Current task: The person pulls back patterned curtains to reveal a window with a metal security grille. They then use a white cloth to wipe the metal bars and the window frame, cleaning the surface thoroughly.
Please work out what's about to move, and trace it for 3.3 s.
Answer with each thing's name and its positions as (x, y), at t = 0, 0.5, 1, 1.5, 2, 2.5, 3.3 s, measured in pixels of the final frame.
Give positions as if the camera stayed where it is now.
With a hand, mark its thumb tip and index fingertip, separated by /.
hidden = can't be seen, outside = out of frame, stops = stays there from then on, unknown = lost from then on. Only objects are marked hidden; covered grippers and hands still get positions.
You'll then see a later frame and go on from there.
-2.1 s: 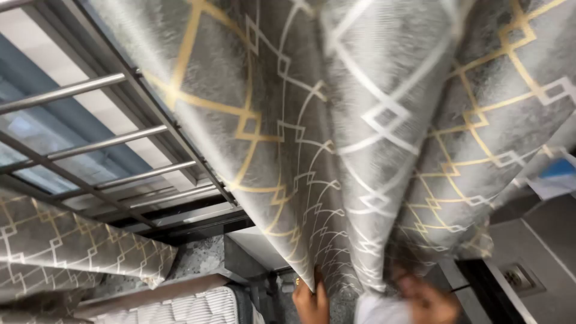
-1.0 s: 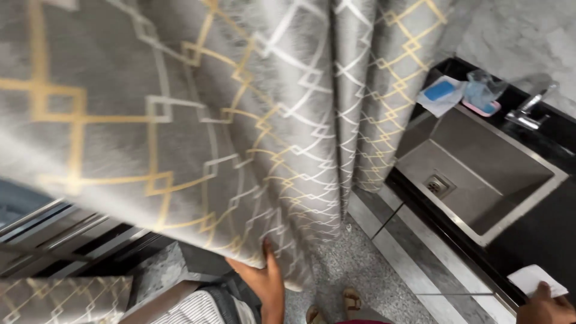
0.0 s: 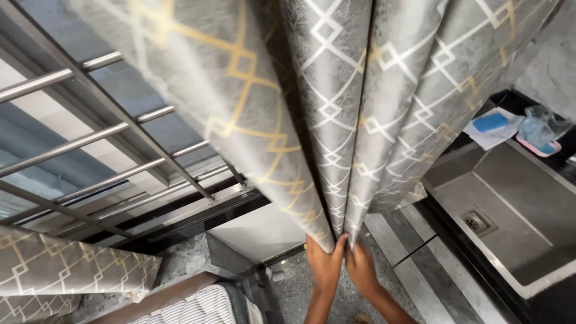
grey patterned curtain: (333, 99) (349, 86) outside outside outside outside outside
left hand: (344, 236)/(321, 226) (264, 221)/(162, 184) unknown
right hand: (349, 246)/(349, 244) (451, 169)/(509, 117) unknown

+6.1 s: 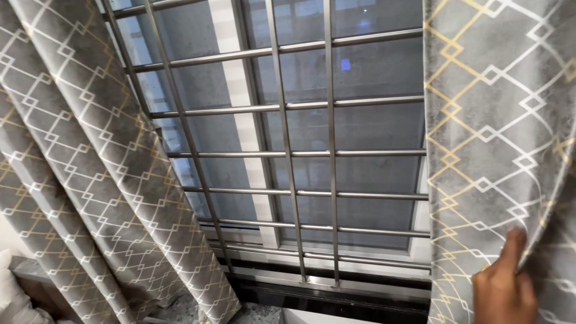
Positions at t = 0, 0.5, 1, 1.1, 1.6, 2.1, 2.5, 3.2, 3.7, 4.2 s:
grey patterned curtain: (502, 153) (511, 182) (519, 208) (516, 196) (501, 200) (506, 218) (449, 295) hidden hidden (362, 241)
grey patterned curtain: (95, 184) (95, 184) (95, 184) (95, 184) (95, 184) (95, 184) (95, 184) (112, 147) (115, 179) (125, 170)

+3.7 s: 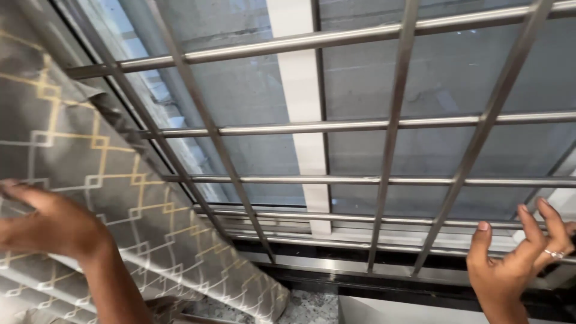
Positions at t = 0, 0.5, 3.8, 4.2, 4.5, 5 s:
grey patterned curtain: (104, 212) (192, 227) stops
folded white cloth: hidden hidden hidden outside (417, 238) (424, 226)
left hand: (45, 194)/outside (345, 190)/(343, 163) (454, 281)/(399, 247) (370, 222)/(354, 204) (370, 219)/(360, 207) (369, 220)/(363, 209)
right hand: (481, 225)/(515, 210) (415, 201)/(435, 169) unknown

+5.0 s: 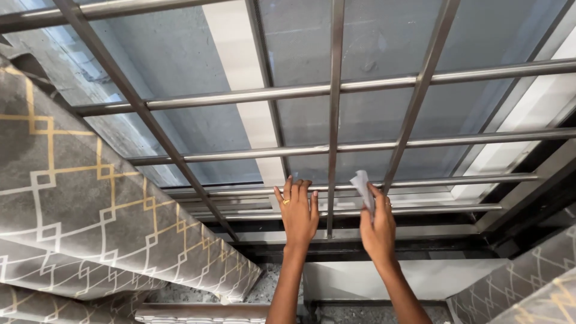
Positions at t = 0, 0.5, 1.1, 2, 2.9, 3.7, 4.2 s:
folded white cloth: (364, 192) (351, 191) (374, 192) (454, 140) (437, 146) (404, 206) (407, 216)
left hand: (315, 192)/(309, 181) (315, 193)/(309, 181) (314, 192)/(307, 180) (322, 142)/(311, 127) (338, 163)/(324, 139) (363, 225)/(357, 197) (359, 235)/(353, 208)
right hand: (363, 209)/(371, 184) (354, 198)/(362, 182) (377, 203)/(384, 184) (448, 153)/(450, 143) (431, 161)/(423, 137) (410, 216)/(396, 200) (404, 228)/(394, 211)

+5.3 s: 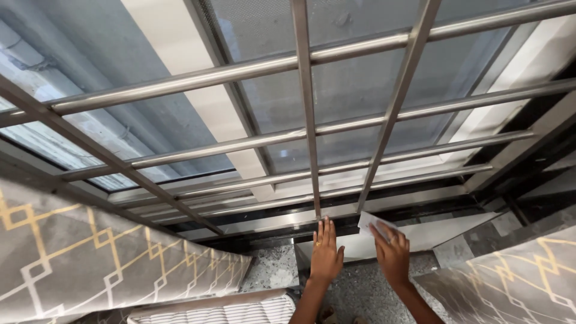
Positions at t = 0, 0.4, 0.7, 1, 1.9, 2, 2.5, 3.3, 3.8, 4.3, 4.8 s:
grey patterned curtain: (95, 257) (95, 257) (95, 257) (95, 257) (95, 257) (95, 257) (95, 257) (95, 257) outside outside outside
folded white cloth: (376, 225) (339, 225) (331, 207) (331, 210) (331, 228) (330, 228) (317, 230) (278, 234) (274, 236) (275, 214) (276, 215)
left hand: (342, 246)/(329, 221) (328, 249)/(313, 228) (324, 254)/(310, 232) (322, 252)/(307, 230) (312, 252)/(297, 231) (312, 252)/(297, 231) (310, 253)/(298, 232) (212, 273)/(163, 308) (196, 278)/(178, 280) (192, 296)/(189, 297) (174, 305)/(172, 307)
right hand: (376, 239)/(371, 224) (348, 239)/(337, 224) (338, 224)/(327, 206) (338, 224)/(328, 210) (343, 236)/(327, 227) (340, 235)/(325, 227) (329, 236)/(314, 229) (294, 238)/(280, 231) (286, 233)/(280, 224) (293, 220)/(283, 211) (291, 228)/(275, 219)

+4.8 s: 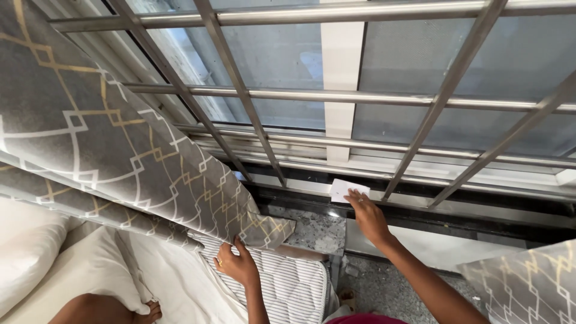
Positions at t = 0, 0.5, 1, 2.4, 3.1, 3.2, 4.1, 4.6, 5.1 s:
grey patterned curtain: (108, 157) (101, 151) (109, 148) (130, 166) (172, 183) stops
folded white cloth: (348, 192) (311, 189) (315, 189) (333, 209) (421, 211) (415, 208) (411, 209) (410, 216) (476, 233)
left hand: (237, 238)/(234, 239) (237, 239)/(233, 240) (232, 242)/(229, 242) (265, 248)/(251, 254) (369, 230)/(364, 199) (369, 229)/(363, 199) (367, 232)/(366, 201) stops
right hand: (359, 209)/(347, 195) (324, 205)/(310, 193) (329, 206)/(313, 193) (349, 223)/(339, 211) (419, 224)/(415, 212) (414, 222)/(407, 205) (408, 225)/(400, 206) (411, 229)/(400, 213) (474, 244)/(466, 229)

